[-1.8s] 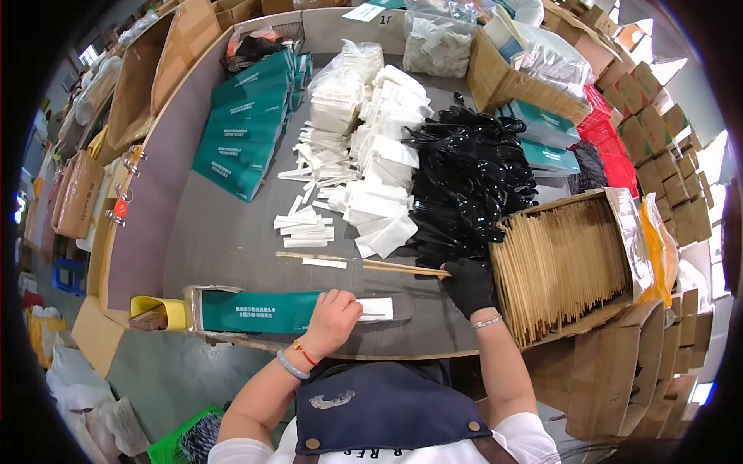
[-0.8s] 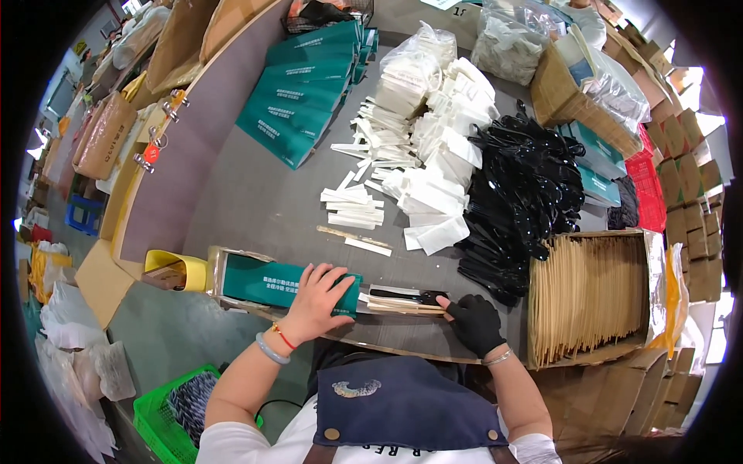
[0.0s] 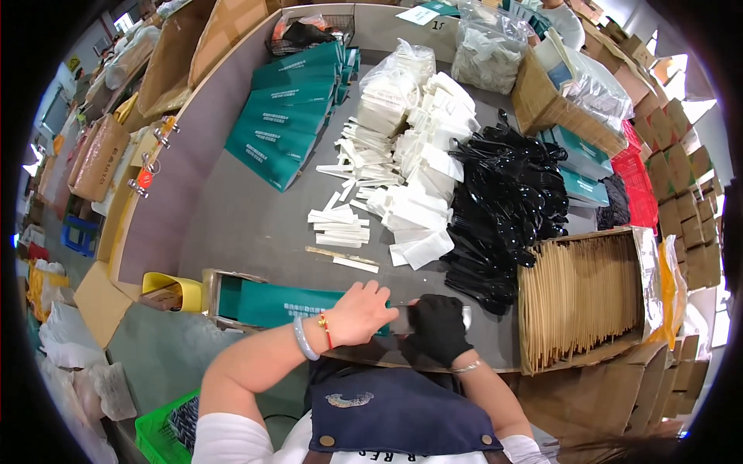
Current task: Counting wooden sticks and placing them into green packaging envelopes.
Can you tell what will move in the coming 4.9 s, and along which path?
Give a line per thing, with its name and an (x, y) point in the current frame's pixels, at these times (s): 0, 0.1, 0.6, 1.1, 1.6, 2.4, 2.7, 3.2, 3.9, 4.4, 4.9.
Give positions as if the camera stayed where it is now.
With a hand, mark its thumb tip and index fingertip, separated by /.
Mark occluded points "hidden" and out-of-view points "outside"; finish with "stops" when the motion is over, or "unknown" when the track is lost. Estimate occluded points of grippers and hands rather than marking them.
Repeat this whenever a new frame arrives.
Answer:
green packaging envelope: (311, 309) (301, 283) (247, 202) stops
green packaging envelope: hidden hidden (284, 303) (285, 303) (285, 303) (285, 303) (285, 303) (285, 306) (303, 307) (288, 265) (237, 230)
clear plastic insertion guide: (424, 317) (449, 314) (413, 316) (380, 319) (421, 317) (421, 317) (421, 317) (421, 317) (421, 317) (437, 307) (409, 316)
pair of wooden sticks: hidden hidden hidden hidden hidden (463, 279) (432, 287) (395, 310) hidden hidden hidden
white napkin and toothpick packet: hidden hidden hidden hidden (408, 251) (399, 316) (396, 317) (387, 320) hidden hidden hidden
black plastic spoon: hidden hidden hidden hidden hidden hidden (461, 287) (410, 308) hidden hidden hidden
left hand: (372, 319)/(385, 312) (355, 305)/(370, 298) (350, 316)/(326, 279) (355, 279)/(350, 258) (398, 266)/(395, 262) (382, 325)/(390, 310) (372, 332)/(381, 322) (353, 342)/(361, 315) (375, 333)/(383, 299) (332, 295)/(347, 282) (350, 313)/(323, 274)
right hand: (409, 338)/(416, 307) (427, 332)/(440, 302) (418, 338)/(431, 306) (407, 321)/(418, 294) (574, 323)/(578, 321) (484, 301)/(490, 298) (466, 304)/(468, 297) (428, 324)/(426, 305) (386, 334)/(392, 317) (430, 328)/(446, 297) (415, 335)/(427, 304)

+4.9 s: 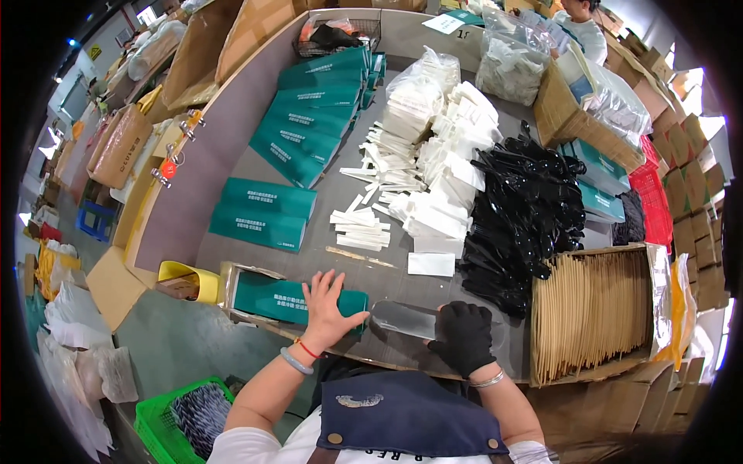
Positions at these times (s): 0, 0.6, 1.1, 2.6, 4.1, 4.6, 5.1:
green packaging envelope: (298, 302) (295, 304) (295, 304) (295, 304) (298, 302) (316, 312) (332, 313)
clear plastic insertion guide: (425, 322) (414, 330) (414, 330) (414, 330) (414, 330) (414, 330) (448, 327)
pair of wooden sticks: hidden hidden hidden (480, 279) (411, 323) (414, 328) hidden
white napkin and toothpick packet: hidden hidden (430, 264) (407, 316) (391, 322) hidden hidden
left hand: (365, 316)/(340, 276) (355, 257)/(355, 255) (420, 271)/(416, 267) (391, 320)/(392, 320) (360, 339)/(365, 301) (383, 342)/(393, 309) (380, 332)/(397, 322)
right hand: (428, 342)/(442, 312) (506, 313)/(521, 299) (581, 331)/(588, 329) (477, 309)/(479, 305) (447, 334)/(442, 318) (430, 331)/(433, 323) (413, 340)/(421, 311)

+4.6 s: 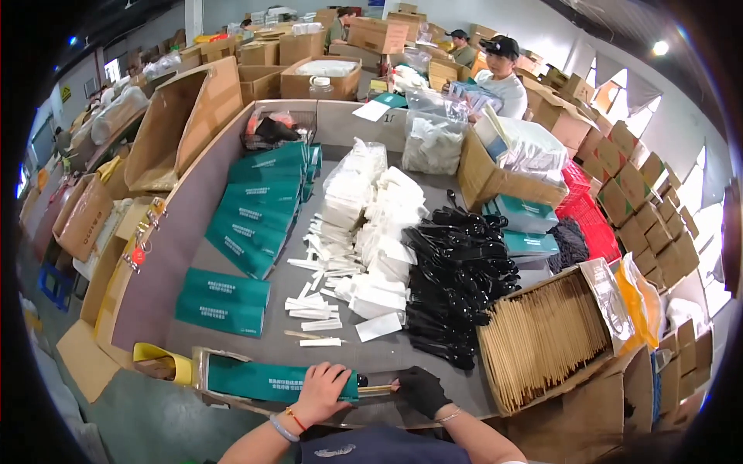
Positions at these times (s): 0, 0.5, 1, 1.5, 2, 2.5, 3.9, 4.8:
green packaging envelope: (282, 384) (296, 383) (216, 324) stops
clear plastic insertion guide: (387, 383) (401, 378) (391, 374) (385, 382) (341, 380) (372, 384) stops
pair of wooden sticks: hidden hidden hidden hidden hidden hidden (403, 331) (368, 389)
white napkin and toothpick packet: (378, 327) (378, 327) (378, 327) (378, 327) (378, 327) (378, 327) (361, 384) (347, 390)
black plastic spoon: hidden hidden hidden hidden hidden hidden (430, 343) (366, 381)
left hand: (348, 405)/(351, 374) (344, 396)/(357, 385) (329, 389)/(318, 362) (330, 389)/(300, 356) (330, 387)/(310, 349) (317, 339)/(314, 341) (347, 414)/(353, 395) (324, 406)/(322, 373)
right hand: (390, 389)/(391, 382) (376, 399)/(377, 372) (393, 392)/(403, 367) (388, 398)/(398, 373) (342, 398)/(347, 371) (549, 355)/(555, 351) (442, 342)/(441, 337) (405, 388)/(395, 381)

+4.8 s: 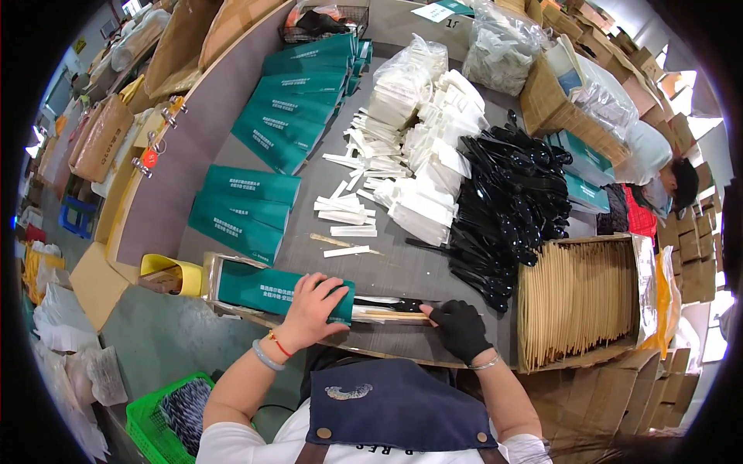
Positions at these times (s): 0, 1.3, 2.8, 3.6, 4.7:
green packaging envelope: (286, 291) (248, 192) stops
clear plastic insertion guide: (397, 311) (420, 307) stops
white napkin and toothpick packet: hidden hidden hidden (388, 273) (390, 309)
left hand: (343, 327)/(347, 291) (348, 307)/(330, 268) (346, 244)/(345, 242) (370, 258)/(368, 255) (371, 310)/(374, 309)
right hand: (432, 320)/(423, 310) (417, 327)/(434, 299) (553, 307)/(562, 304) (571, 322)/(575, 320) (476, 285)/(479, 279)

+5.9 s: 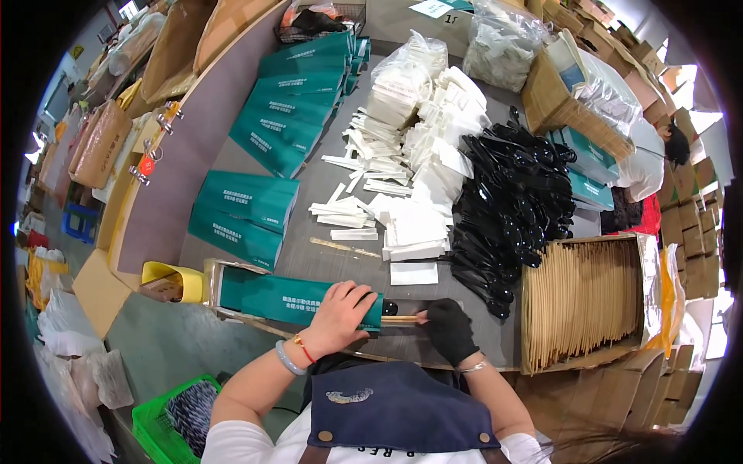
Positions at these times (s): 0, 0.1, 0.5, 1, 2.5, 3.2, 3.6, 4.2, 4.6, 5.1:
green packaging envelope: (310, 303) (314, 303) (305, 296) (240, 208) (240, 208) (240, 208) (240, 208) (240, 208) (240, 208) hidden
green packaging envelope: hidden hidden hidden (286, 297) (288, 298) (288, 298) (286, 297) (308, 301) (302, 298) (235, 220)
pair of wooden sticks: hidden hidden hidden hidden hidden (457, 266) (388, 304) (396, 321) hidden hidden
white napkin and toothpick packet: hidden hidden hidden hidden (399, 251) (393, 314) (383, 317) hidden hidden hidden
black plastic spoon: hidden hidden hidden hidden hidden (470, 283) (391, 311) (392, 307) hidden hidden
left hand: (365, 334)/(378, 297) (369, 333)/(384, 297) (364, 317)/(380, 310) (354, 307)/(327, 267) (375, 261)/(374, 259) (368, 314)/(370, 311) (349, 336)/(357, 313) (366, 332)/(378, 296) (357, 323)/(379, 311) (353, 310)/(329, 268)
right hand: (415, 325)/(412, 313) (401, 327)/(407, 315) (409, 335)/(419, 302) (418, 334)/(434, 304) (581, 316)/(582, 314) (477, 286)/(480, 279) (415, 321)/(414, 301) (403, 326)/(408, 319) (410, 334)/(422, 301) (420, 334)/(436, 303)

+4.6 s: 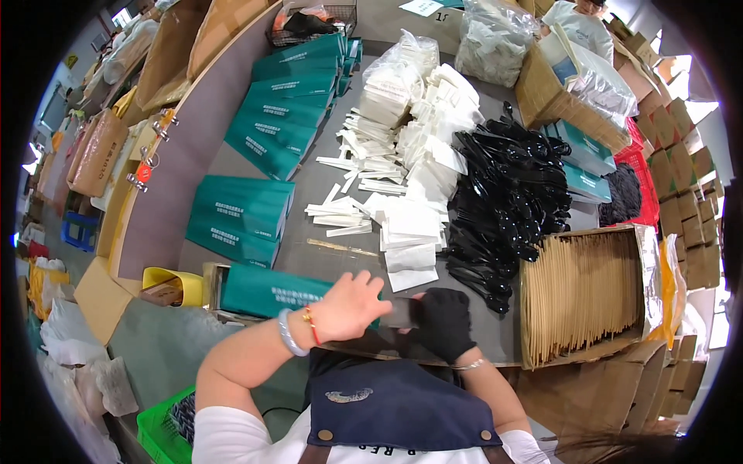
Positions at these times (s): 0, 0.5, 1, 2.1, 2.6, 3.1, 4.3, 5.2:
green packaging envelope: (302, 297) (235, 222) stops
green packaging envelope: hidden (286, 296) (286, 295) (288, 297) (288, 297) (288, 297) (288, 295) (296, 278)
clear plastic insertion guide: (409, 313) (415, 308) (417, 310) (399, 311) (399, 311) (399, 311) (399, 311) (437, 305)
pair of wooden sticks: hidden hidden hidden hidden hidden (467, 247) (394, 318) hidden
white napkin and toothpick packet: hidden hidden hidden hidden (411, 225) (400, 237) (375, 314) hidden
white toothpick packet: hidden hidden hidden (359, 243) (352, 246) (345, 249) stops
black plastic spoon: hidden hidden hidden hidden hidden (467, 276) (396, 306) hidden
left hand: (357, 321)/(378, 308) (353, 308)/(329, 267) (356, 310)/(328, 267) (344, 253)/(341, 251) (392, 230)/(392, 227) (383, 249)/(381, 246) (345, 332)/(351, 293) (348, 299)/(362, 293)
right hand: (410, 331)/(421, 298) (420, 331)/(435, 300) (425, 330)/(438, 300) (575, 318)/(580, 318) (589, 320)/(586, 319) (483, 275)/(488, 266) (430, 325)/(423, 312) (423, 325)/(439, 295)

